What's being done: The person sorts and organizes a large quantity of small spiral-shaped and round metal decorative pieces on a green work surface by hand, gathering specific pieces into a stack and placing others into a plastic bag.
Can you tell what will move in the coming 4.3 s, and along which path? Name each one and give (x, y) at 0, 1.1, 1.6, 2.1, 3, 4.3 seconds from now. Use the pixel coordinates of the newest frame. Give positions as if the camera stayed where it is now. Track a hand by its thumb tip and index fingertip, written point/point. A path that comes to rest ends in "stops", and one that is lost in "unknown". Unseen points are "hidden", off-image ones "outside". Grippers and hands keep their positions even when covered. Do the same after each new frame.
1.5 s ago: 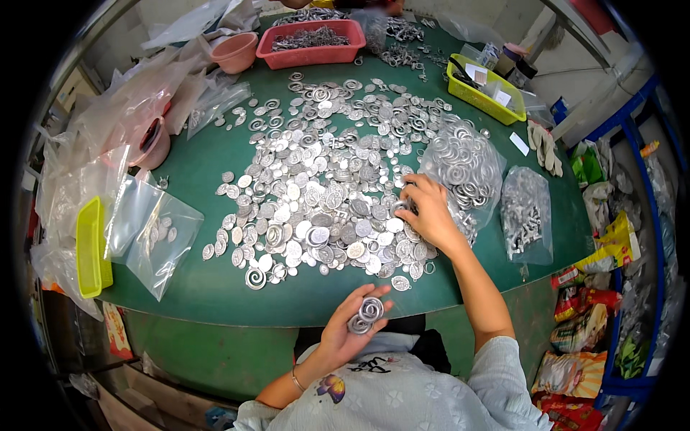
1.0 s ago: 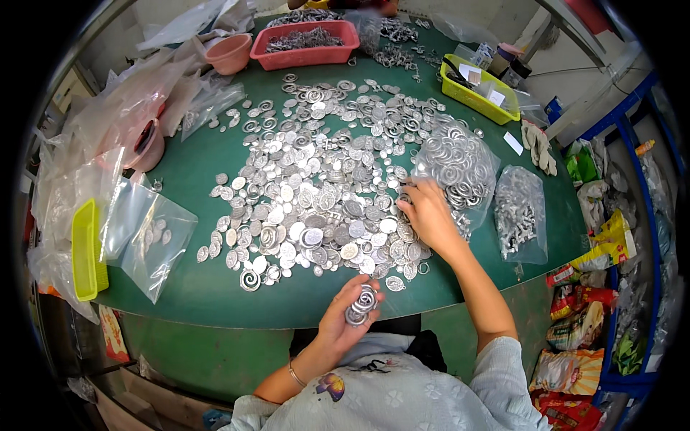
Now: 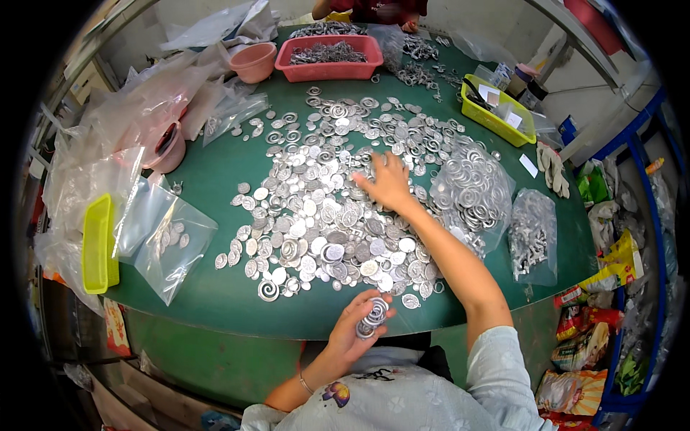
stack of silver metal spirals: (372, 317) (320, 234) (317, 239) (316, 238) (317, 240) (336, 251)
silver metal spiral: hidden hidden (371, 192) (335, 229) hidden hidden
left hand: (367, 304)/(374, 292) (308, 212)/(326, 205) (304, 220)/(321, 210) (291, 217)/(314, 207) (298, 216)/(321, 209) (319, 235)/(343, 223)
right hand: (355, 179)/(375, 159) (351, 188)/(350, 189) (363, 203)/(370, 193) (364, 234)/(364, 222) (394, 207)/(391, 194) (393, 222)/(397, 208)

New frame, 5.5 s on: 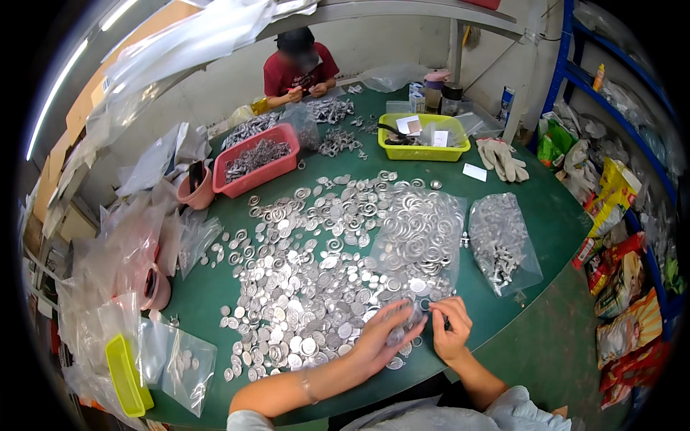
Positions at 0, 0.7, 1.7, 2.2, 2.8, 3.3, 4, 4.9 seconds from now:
pile of silver discs and spirals: (310, 286) (310, 286) (332, 296) (327, 302) (321, 305) (324, 305) (307, 292) (304, 298)
left hand: (404, 310)/(406, 299) (421, 301)/(422, 272) (261, 203)/(250, 199) (290, 213)/(292, 203) (303, 260)/(309, 238) (308, 256)/(299, 243) (307, 322)/(320, 307) (320, 324)/(334, 316)
right hand: (436, 309)/(436, 303) (437, 306)/(436, 301) (354, 194)/(372, 179) (329, 206)/(339, 187) (310, 266)/(310, 249) (325, 240)/(331, 228) (338, 309)/(333, 304) (337, 296)/(334, 290)

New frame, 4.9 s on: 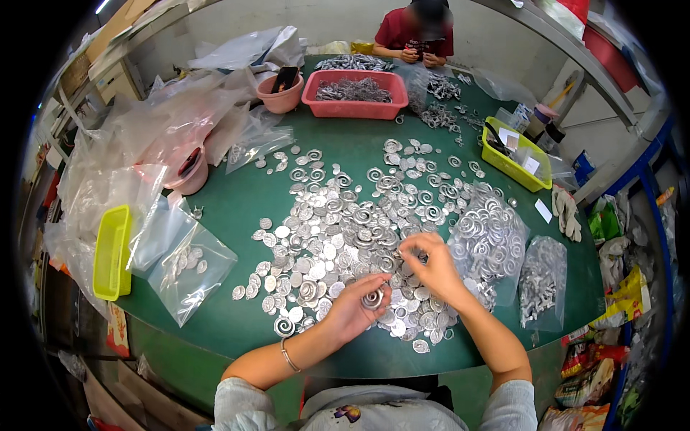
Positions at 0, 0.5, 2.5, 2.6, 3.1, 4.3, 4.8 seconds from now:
silver metal spiral: hidden hidden hidden hidden hidden (378, 210) (377, 246)
left hand: (375, 280)/(389, 277) (372, 279)/(396, 280) (371, 284)/(389, 272) (372, 284)/(391, 273) (365, 280)/(384, 271) (356, 273)/(378, 265) (351, 271)/(372, 258)
right hand: (403, 259)/(402, 253) (401, 263)/(404, 261) (399, 239)/(402, 235) (397, 244)/(399, 236) (391, 247)/(387, 231) (372, 215)/(377, 209) (378, 236)/(377, 236)

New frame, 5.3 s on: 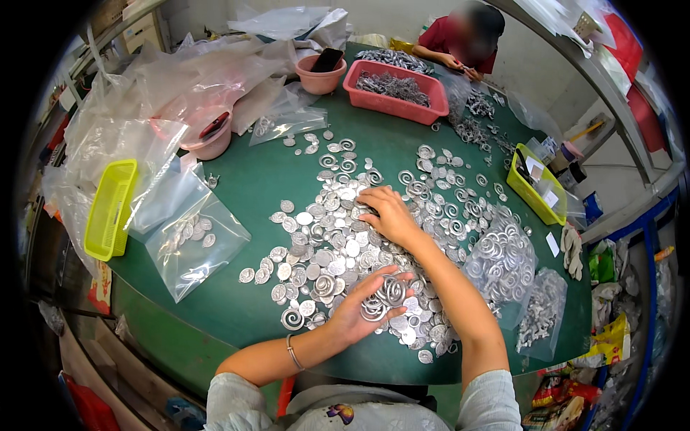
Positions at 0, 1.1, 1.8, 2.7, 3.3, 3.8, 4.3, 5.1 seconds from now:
stack of silver metal spirals: (383, 298) (377, 286) (384, 287) (385, 293) (388, 292) (388, 294) (389, 296) (430, 315)
silver metal spiral: hidden hidden hidden (432, 233) (388, 281) hidden hidden hidden
left hand: (379, 279)/(394, 267) (370, 268)/(386, 256) (371, 267)/(391, 258) (372, 269)/(398, 265) (370, 271)/(398, 264) (371, 274)/(400, 269) (381, 281)/(400, 271) (423, 299)/(444, 298)
right hand: (366, 210)/(365, 196) (411, 206)/(409, 204) (419, 246)/(417, 241) (436, 232)/(437, 242) (428, 203)/(424, 187) (443, 190)/(442, 187) (405, 309)/(416, 276) (509, 303)/(524, 288)

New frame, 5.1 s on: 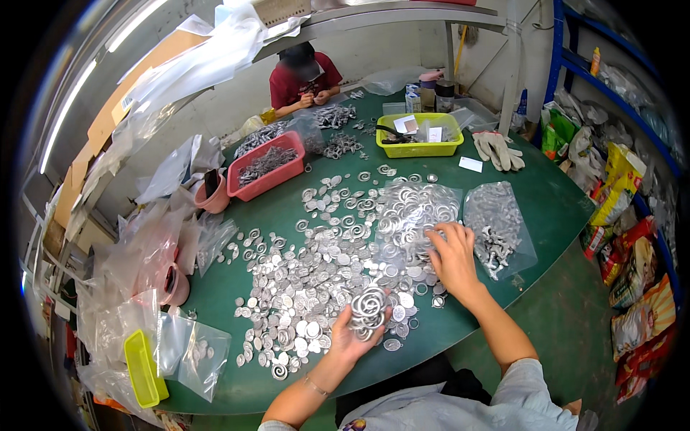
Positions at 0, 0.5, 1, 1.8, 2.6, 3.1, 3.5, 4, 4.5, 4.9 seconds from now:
stack of silver metal spirals: (368, 311) (386, 308) (367, 318) (369, 319) (369, 321) (365, 321) (363, 321) (365, 319) (417, 275) (410, 229)
small metal fitting: hidden hidden hidden hidden hidden (413, 275) (498, 278) (487, 233) hidden hidden
left hand: (344, 304)/(375, 291) (360, 301)/(392, 288) (340, 315)/(373, 296) (341, 316)/(368, 297) (343, 317)/(365, 299) (339, 316)/(370, 300) (338, 315)/(359, 300) (340, 314)/(373, 301) (405, 260)/(417, 254) (411, 250)/(402, 216)
right hand: (435, 253)/(431, 232) (420, 274)/(414, 260) (423, 249)/(420, 235) (412, 268)/(408, 252) (408, 272)/(406, 262) (413, 269)/(406, 264) (506, 268)/(498, 265) (495, 246)/(498, 230) (444, 263)/(448, 251) (444, 261)/(446, 259)

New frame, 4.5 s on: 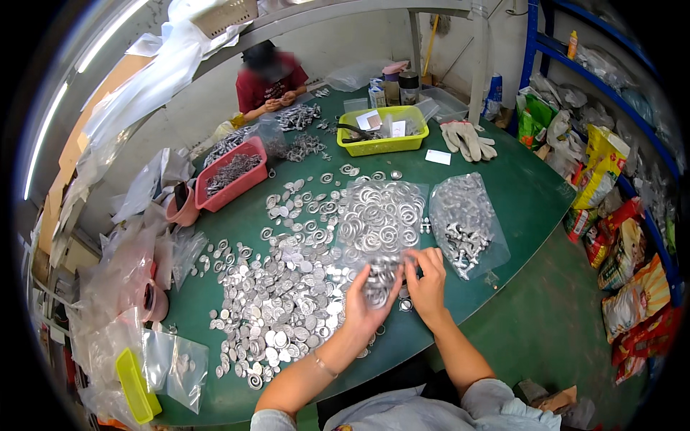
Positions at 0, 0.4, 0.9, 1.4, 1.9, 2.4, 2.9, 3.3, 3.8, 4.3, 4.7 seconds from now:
stack of silver metal spirals: (381, 280) (370, 232) hidden hidden hidden hidden hidden hidden hidden hidden hidden
clear plastic bag of metal spirals: (381, 221) (385, 217) (380, 227) (380, 195) (375, 174) (371, 191) (371, 202) (370, 213) (366, 231) stops
pile of silver discs and spirals: (286, 288) (286, 288) (286, 288) (286, 288) (286, 288) (286, 288) (286, 288) (286, 288) (286, 288) (274, 305) (271, 305)
left hand: (366, 265)/(380, 258) (373, 254)/(362, 219) (358, 277)/(351, 261) (333, 193)/(335, 211) (318, 136)/(335, 158) (310, 164)/(332, 180) (318, 193)/(341, 207) (316, 234)/(328, 231) (335, 336)/(342, 326) (315, 359)/(322, 345) (303, 373)/(310, 358)
right hand: (407, 266)/(411, 253) (408, 264)/(409, 262) (412, 269)/(415, 248) (414, 178)/(410, 164) (421, 129)/(417, 119) (428, 185)/(431, 165) (367, 260)/(349, 253) (364, 251)/(359, 244) (349, 323)/(339, 307) (378, 306)/(377, 285) (331, 357)/(328, 323)

